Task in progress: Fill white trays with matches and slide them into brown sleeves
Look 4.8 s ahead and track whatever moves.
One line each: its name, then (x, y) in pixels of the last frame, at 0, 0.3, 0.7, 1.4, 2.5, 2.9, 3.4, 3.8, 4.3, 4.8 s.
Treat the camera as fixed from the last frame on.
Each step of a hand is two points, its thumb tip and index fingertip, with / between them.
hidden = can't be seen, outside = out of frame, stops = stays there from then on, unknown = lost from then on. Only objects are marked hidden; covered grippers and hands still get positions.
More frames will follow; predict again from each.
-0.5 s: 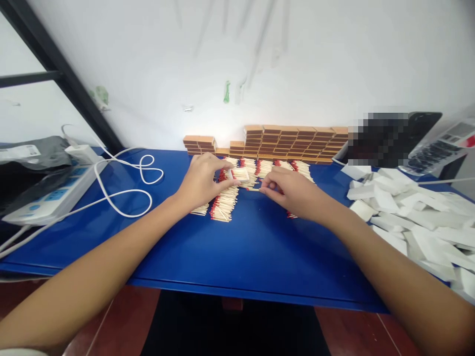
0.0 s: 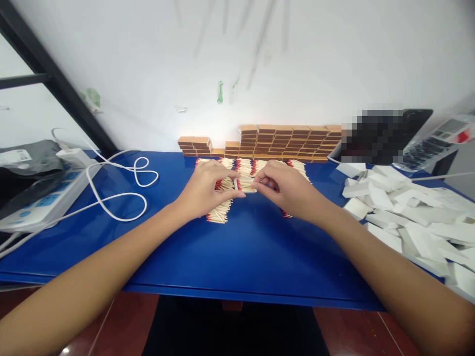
white tray filled with matches: (244, 184) (244, 184) (234, 172) (234, 172) (245, 184) (241, 180) (237, 172) stops
left hand: (245, 197)/(242, 180) (244, 197)/(242, 179) (234, 181)/(228, 168) (233, 181)/(228, 168) (245, 197)/(242, 180) (241, 189)/(236, 175) (236, 182)/(229, 168) stops
right hand: (257, 184)/(257, 187) (256, 187)/(257, 190) (255, 182)/(256, 186) (250, 188)/(248, 192) (254, 182)/(255, 184) (257, 179)/(256, 180) (250, 189)/(246, 191) (251, 188)/(247, 188) (252, 188)/(251, 188) (250, 189)/(252, 194)

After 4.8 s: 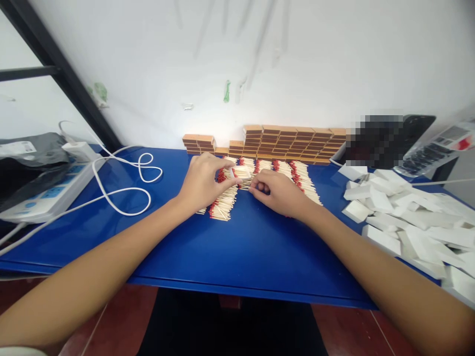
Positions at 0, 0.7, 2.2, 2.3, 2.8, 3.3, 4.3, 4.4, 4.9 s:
white tray filled with matches: (242, 172) (241, 173) (240, 171) (239, 171) (239, 173) (246, 181) (240, 171) stops
left hand: (240, 181)/(235, 168) (239, 180)/(235, 168) (239, 181)/(234, 167) (239, 181)/(234, 167) (239, 182)/(234, 168) (245, 190)/(241, 176) (239, 180)/(234, 169) stops
right hand: (253, 188)/(254, 193) (251, 190)/(252, 194) (254, 187)/(253, 190) (254, 187)/(253, 191) (255, 189)/(256, 193) (263, 179)/(263, 182) (259, 183)/(258, 185) (257, 186)/(254, 188) (255, 188)/(257, 192)

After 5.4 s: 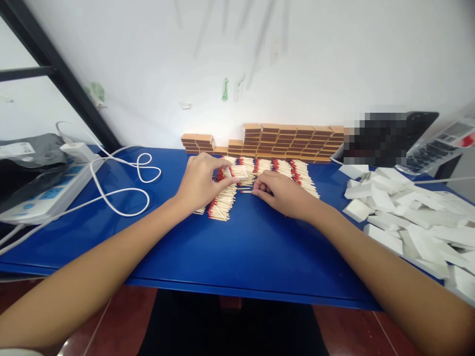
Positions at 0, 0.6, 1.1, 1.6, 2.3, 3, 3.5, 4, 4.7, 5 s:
white tray filled with matches: (238, 171) (245, 179) (247, 183) (247, 181) (249, 175) (255, 170) (261, 161) (264, 158) (261, 163) (259, 165)
brown matchbox sleeve: (236, 141) (236, 141) (236, 141) (236, 141) (236, 141) (236, 140) (241, 149) (246, 153) (242, 157) (242, 159)
left hand: (238, 181)/(232, 167) (243, 189)/(238, 174) (246, 196)/(244, 177) (246, 193)/(243, 176) (231, 155)/(228, 151) (235, 142)/(228, 146) (243, 155)/(230, 162) (248, 157)/(235, 164) (240, 153)/(230, 162) (239, 155)/(229, 162)
right hand: (255, 190)/(256, 193) (257, 181)/(258, 183) (253, 184)/(253, 182) (254, 181)/(255, 178) (252, 184)/(254, 174) (258, 179)/(259, 168) (260, 171)/(268, 167) (261, 168)/(268, 161) (263, 171)/(265, 162) (261, 173)/(262, 163)

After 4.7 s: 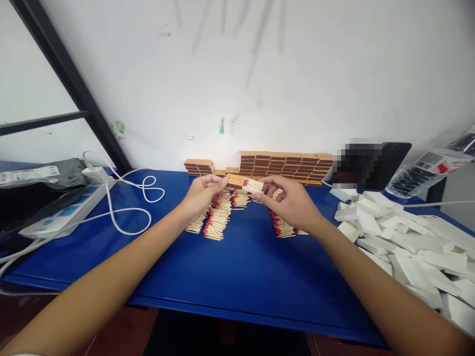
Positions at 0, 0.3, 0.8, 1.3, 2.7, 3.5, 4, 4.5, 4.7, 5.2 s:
brown matchbox sleeve: (235, 181) (236, 182) (237, 183) (247, 190) (217, 167) stops
left hand: (234, 178)/(226, 185) (233, 179)/(225, 185) (234, 180)/(230, 179) (241, 187)/(244, 183) (193, 171)/(185, 165) (195, 173)/(192, 167) (195, 173)/(193, 168) (193, 170)/(187, 163) (189, 162)/(180, 148) (193, 161)/(191, 150)
right hand: (254, 193)/(258, 185) (253, 196)/(255, 186) (252, 194)/(255, 185) (245, 201)/(248, 190) (220, 171)/(225, 169) (222, 171)/(222, 172) (215, 169)/(214, 174) (287, 174)/(289, 179) (334, 206)/(334, 196) (339, 217)/(332, 206)

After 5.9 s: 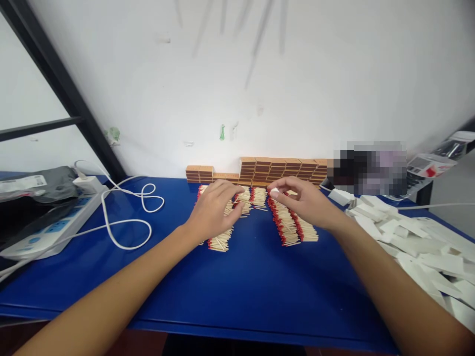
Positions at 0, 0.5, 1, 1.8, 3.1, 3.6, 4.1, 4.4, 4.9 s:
white cardboard tray: (275, 193) (252, 202) (233, 184) (234, 188) (240, 196) (246, 203) (244, 201) stops
left hand: (244, 203)/(247, 194) (258, 213)/(256, 205) (233, 194)/(232, 181) (232, 197)/(231, 186) (236, 203)/(234, 190) (243, 210)/(243, 198) (244, 211)/(242, 197) (239, 208)/(239, 194) (239, 208)/(239, 194)
right hand: (269, 193)/(269, 191) (253, 201)/(254, 194) (256, 206)/(257, 209) (250, 216)/(252, 220) (265, 208)/(267, 211) (259, 203)/(259, 205) (265, 200)/(263, 203) (265, 206)/(265, 208) (263, 209)/(266, 212)

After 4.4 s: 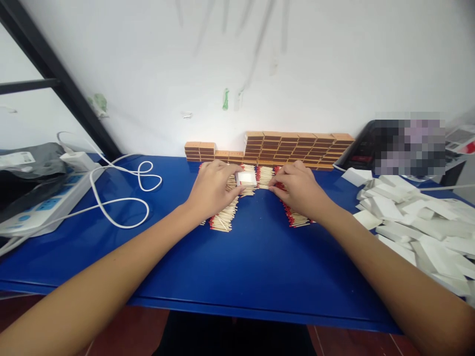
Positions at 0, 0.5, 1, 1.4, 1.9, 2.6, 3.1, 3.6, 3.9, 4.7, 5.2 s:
white cardboard tray: (246, 178) (245, 181) (245, 181) (254, 187) (253, 189) (245, 174) (245, 176) (250, 184) (254, 187) (243, 174) (244, 175)
left hand: (242, 188)/(242, 173) (242, 189)/(242, 173) (242, 190)/(241, 175) (252, 196)/(252, 181) (255, 198)/(254, 184) (243, 183)/(239, 170) (244, 185)/(240, 172) (250, 193)/(246, 178) (254, 195)/(251, 180) (242, 182)/(239, 169) (241, 182)/(238, 168)
right hand: (270, 187)/(269, 189) (267, 190)/(270, 193) (271, 184)/(275, 190) (263, 186)/(264, 190) (260, 188)/(259, 191) (268, 190)/(271, 192) (267, 191)/(270, 194) (266, 184)/(267, 188) (263, 185)/(262, 188) (251, 197)/(252, 200) (253, 196)/(255, 199)

